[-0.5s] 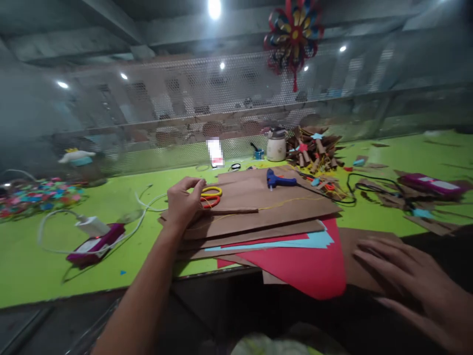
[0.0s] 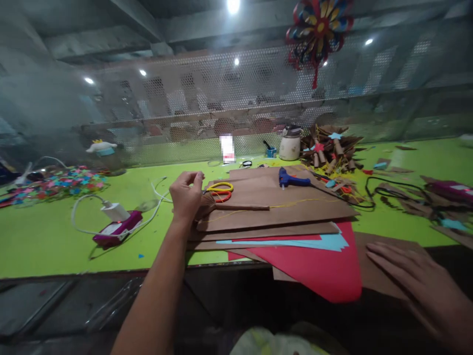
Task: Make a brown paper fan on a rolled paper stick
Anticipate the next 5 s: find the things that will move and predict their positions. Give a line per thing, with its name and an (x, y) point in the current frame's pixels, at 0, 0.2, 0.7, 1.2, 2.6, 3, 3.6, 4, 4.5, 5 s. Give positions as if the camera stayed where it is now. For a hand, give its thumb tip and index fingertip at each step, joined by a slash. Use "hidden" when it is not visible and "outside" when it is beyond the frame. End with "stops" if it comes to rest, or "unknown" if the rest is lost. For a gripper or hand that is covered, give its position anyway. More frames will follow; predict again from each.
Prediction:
small brown paper strip: (183, 205) (183, 205) (183, 205) (177, 213) (151, 209) (155, 211) (162, 214) (169, 220) (175, 213) (170, 200)
left hand: (201, 174)/(203, 177) (215, 181)/(214, 182) (204, 239)/(208, 237) (179, 211)/(175, 204) (144, 206)/(143, 201) unknown
right hand: (394, 284)/(368, 255) (393, 272)/(359, 245) (362, 239)/(338, 227) (341, 283)/(321, 268) (275, 256)/(263, 254) (205, 205)/(205, 209) (186, 210)/(183, 210) (185, 205)/(181, 206) (174, 201)/(177, 201) (172, 185)/(177, 184)

